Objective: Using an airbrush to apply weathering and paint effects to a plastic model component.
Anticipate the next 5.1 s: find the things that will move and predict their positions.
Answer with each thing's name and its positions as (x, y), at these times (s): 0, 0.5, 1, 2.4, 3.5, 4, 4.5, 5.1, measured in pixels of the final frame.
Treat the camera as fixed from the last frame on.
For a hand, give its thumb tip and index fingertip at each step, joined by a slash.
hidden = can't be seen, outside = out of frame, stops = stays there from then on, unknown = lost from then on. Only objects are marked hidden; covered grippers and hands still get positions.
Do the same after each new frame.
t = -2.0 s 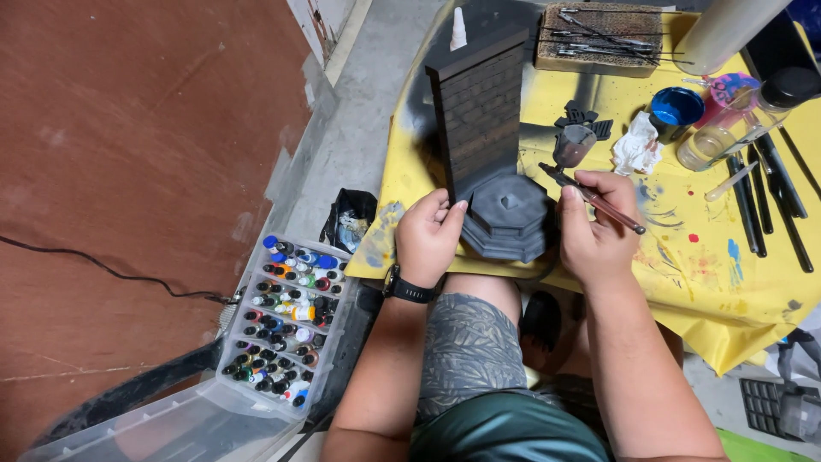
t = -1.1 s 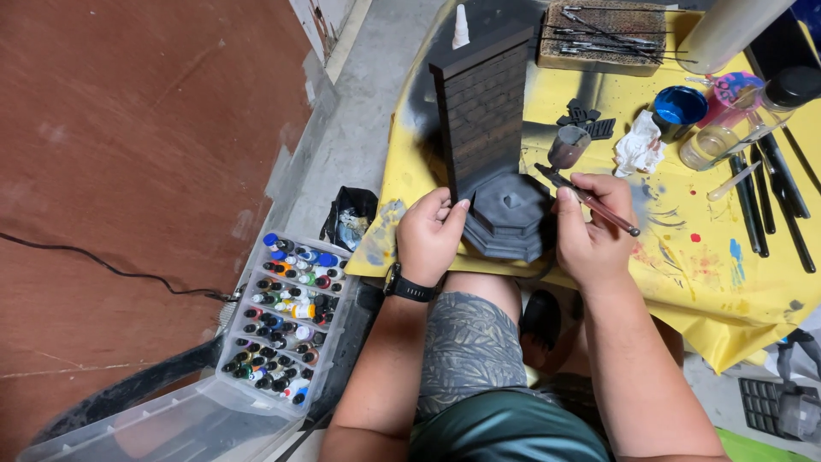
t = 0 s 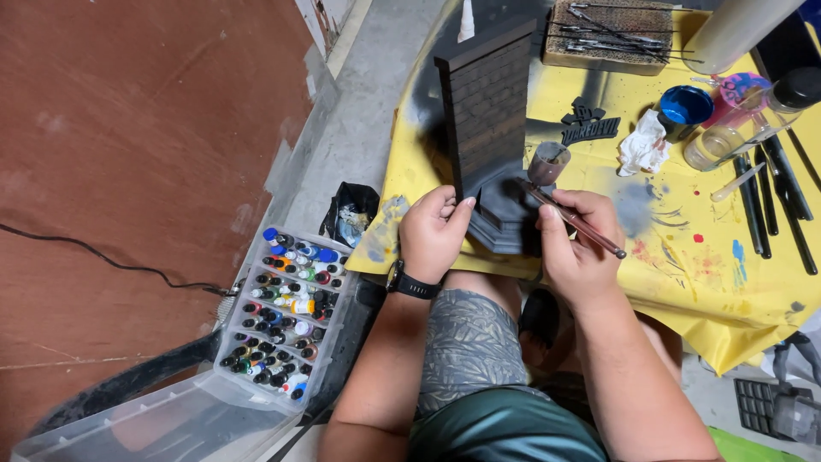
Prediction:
red-handled airbrush with paint cup: (563, 212) (569, 207) (564, 210) (552, 219) (532, 229) (563, 221) (567, 228) (580, 221)
right hand: (549, 204)/(559, 193) (556, 199)/(565, 190) (550, 202)/(560, 192) (537, 211)/(546, 201) (517, 222)/(527, 212) (550, 214)/(560, 197) (550, 214)/(563, 201) (568, 212)/(581, 200)

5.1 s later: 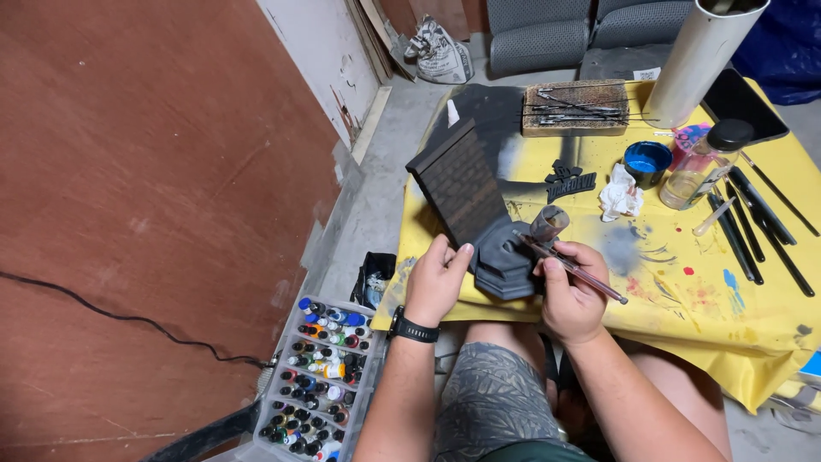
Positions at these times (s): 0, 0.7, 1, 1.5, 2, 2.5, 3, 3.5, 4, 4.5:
dark brick-wall model with octagonal pedestal: (472, 212) (492, 222) (497, 225) (501, 200) (471, 198) (467, 231) (480, 249) (488, 252) (484, 247) (495, 258)
red-handled airbrush with paint cup: (562, 262) (575, 262) (593, 262) (645, 261) (636, 264) (624, 270) (637, 269) (625, 260) (592, 237) (571, 242)
left hand: (468, 250)/(458, 259) (464, 187)/(450, 149) (473, 186)/(463, 153) (474, 147)/(456, 143) (407, 233)/(401, 220) (425, 274)/(413, 268) (464, 314)/(472, 305) (497, 313)/(495, 295) (500, 312)/(489, 292) (508, 320)/(499, 301)
right hand: (551, 255)/(559, 244) (566, 255)/(573, 245) (582, 257)/(592, 247) (633, 252)/(644, 243) (623, 258)/(638, 244) (612, 264)/(624, 250) (624, 262)/(635, 250) (609, 255)/(617, 239) (580, 231)/(581, 216) (566, 237)/(565, 223)

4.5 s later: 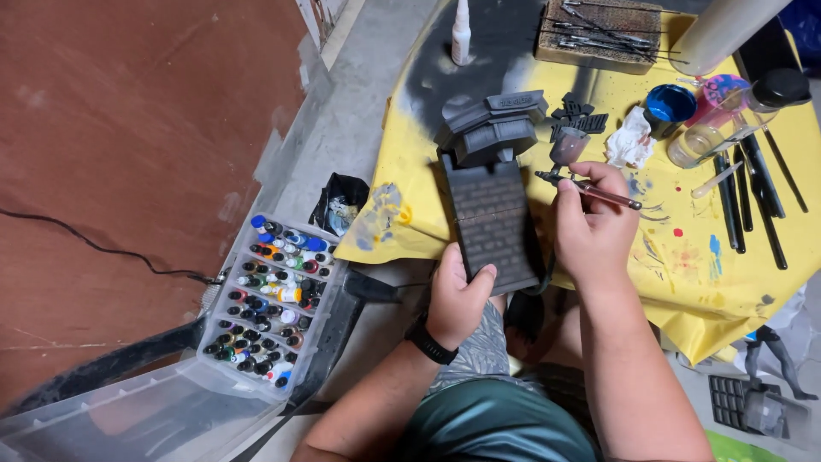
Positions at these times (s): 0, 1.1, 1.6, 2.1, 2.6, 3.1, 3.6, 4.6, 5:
red-handled airbrush with paint cup: (581, 187) (580, 192) (568, 197) (570, 195) (565, 198) (556, 205) (545, 208) (533, 212) (538, 209)
right hand: (577, 181)/(579, 165) (577, 183)/(582, 172) (565, 191)/(570, 177) (560, 191)/(566, 179) (555, 193)/(561, 180) (546, 198)/(550, 183) (534, 202)/(540, 190) (520, 208)/(527, 195) (527, 204)/(534, 191)

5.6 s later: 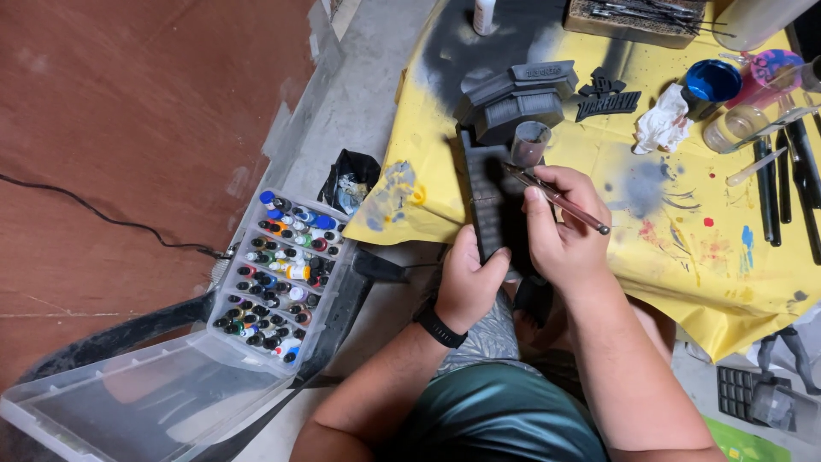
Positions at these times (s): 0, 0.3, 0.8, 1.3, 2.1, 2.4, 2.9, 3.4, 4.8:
red-handled airbrush with paint cup: (549, 194) (539, 189) (539, 195) (540, 195) (544, 200) (547, 196) (546, 194) (544, 197) (576, 189)
right hand: (534, 186)/(539, 170) (523, 182)/(528, 169) (523, 187)/(532, 176) (526, 186)/(535, 174) (530, 192)/(538, 174) (535, 187)/(540, 170) (534, 184)/(543, 174) (530, 187)/(539, 176) (564, 179)/(572, 169)

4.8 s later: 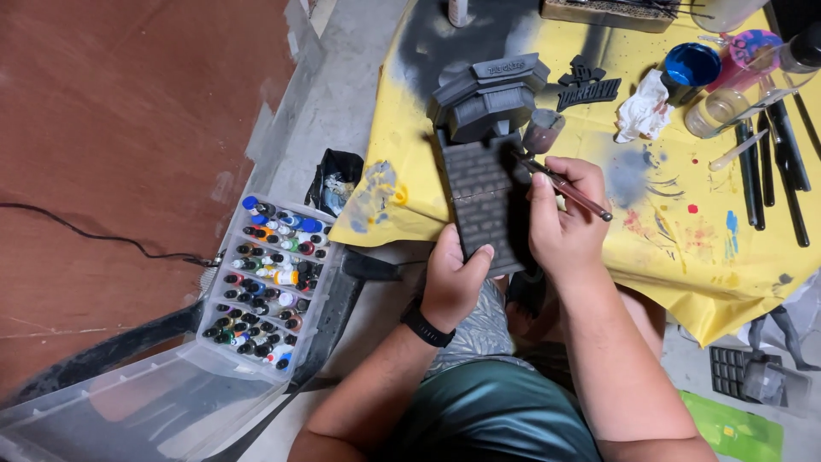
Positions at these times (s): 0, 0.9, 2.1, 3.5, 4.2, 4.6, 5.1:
red-handled airbrush with paint cup: (557, 182) (565, 180) (580, 172) (596, 196) stops
left hand: (483, 245)/(481, 229) (484, 245)/(482, 234) (479, 245)/(478, 234) (440, 234)/(450, 204) stops
right hand: (544, 173)/(553, 162) (555, 172)/(564, 159) (585, 159)/(595, 142) (588, 184)/(594, 174) stops

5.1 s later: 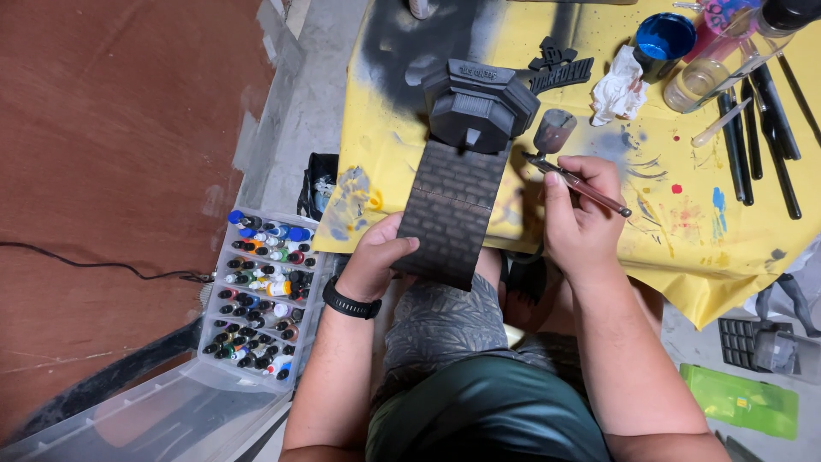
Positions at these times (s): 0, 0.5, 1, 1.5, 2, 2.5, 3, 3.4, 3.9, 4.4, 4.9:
dark brick-wall model with octagonal pedestal: (459, 177) (459, 178) (461, 177) (422, 175) (459, 164) (459, 164) (448, 158) (453, 153) (481, 145) (475, 145) (473, 146)
red-handled airbrush with paint cup: (570, 181) (572, 180) (582, 183) (639, 193) (655, 197) (627, 198) (563, 192) (574, 194) (536, 207) (511, 248) (492, 250)
left hand: (417, 235)/(425, 203) (418, 234)/(425, 202) (419, 234)/(426, 204) (441, 249)/(441, 227) (510, 236)/(520, 234) (320, 160)/(302, 60) (349, 155)/(374, 68) (374, 115)/(394, 42) (412, 129)/(381, 70) (429, 147)/(383, 92) (432, 149)/(385, 98)
right hand: (559, 170)/(566, 160) (562, 170)/(571, 159) (574, 172)/(583, 157) (625, 183)/(644, 169) (640, 187)/(657, 173) (609, 189)/(623, 172) (547, 187)/(554, 170) (559, 189)/(565, 173) (524, 201)/(530, 180) (497, 242)/(505, 224) (482, 245)/(493, 229)

